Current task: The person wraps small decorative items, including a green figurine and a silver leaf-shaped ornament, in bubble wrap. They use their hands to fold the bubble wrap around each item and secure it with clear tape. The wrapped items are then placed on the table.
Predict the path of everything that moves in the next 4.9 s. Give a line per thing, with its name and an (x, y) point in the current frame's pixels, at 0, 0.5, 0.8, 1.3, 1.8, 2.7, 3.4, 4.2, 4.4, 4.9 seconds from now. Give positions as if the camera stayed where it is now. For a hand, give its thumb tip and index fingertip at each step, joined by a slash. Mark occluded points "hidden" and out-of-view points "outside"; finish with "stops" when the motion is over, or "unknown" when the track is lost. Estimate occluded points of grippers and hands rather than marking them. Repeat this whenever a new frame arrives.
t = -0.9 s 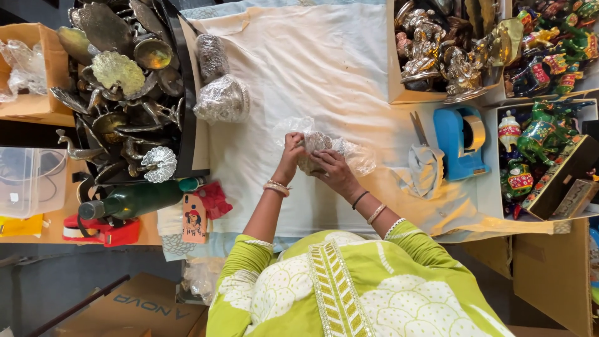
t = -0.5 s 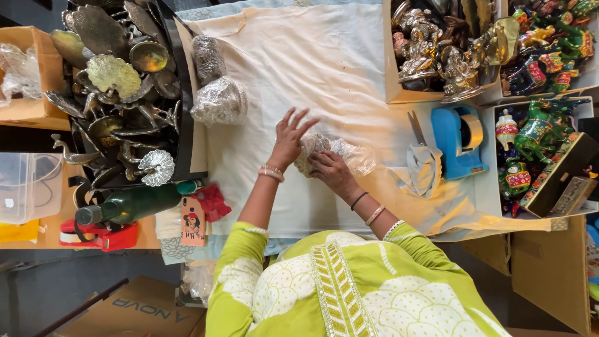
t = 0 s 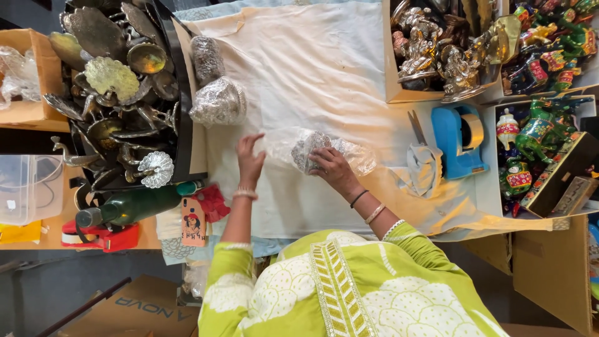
left hand: (263, 152)/(262, 137) (281, 140)/(279, 135) (293, 137)/(293, 135) (307, 164)/(303, 143) (310, 164)/(303, 143) (299, 152)/(306, 128) (302, 151)/(305, 132) (305, 154)/(310, 138) (306, 153)/(311, 138) (308, 148)/(311, 136)
right hand: (311, 172)/(309, 156) (316, 174)/(310, 164) (312, 165)/(307, 156) (310, 163)/(307, 145) (311, 150)/(305, 135) (312, 152)/(309, 145) (311, 154)/(313, 148) (315, 156)/(311, 146) (315, 154)/(312, 148) (321, 152)/(316, 143)

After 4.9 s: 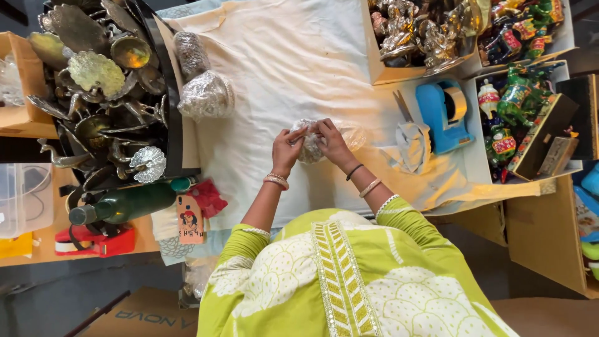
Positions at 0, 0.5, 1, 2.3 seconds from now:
right hand: (316, 142)/(311, 132) (351, 151)/(357, 140) (344, 132)/(350, 125) (324, 137)/(322, 125)

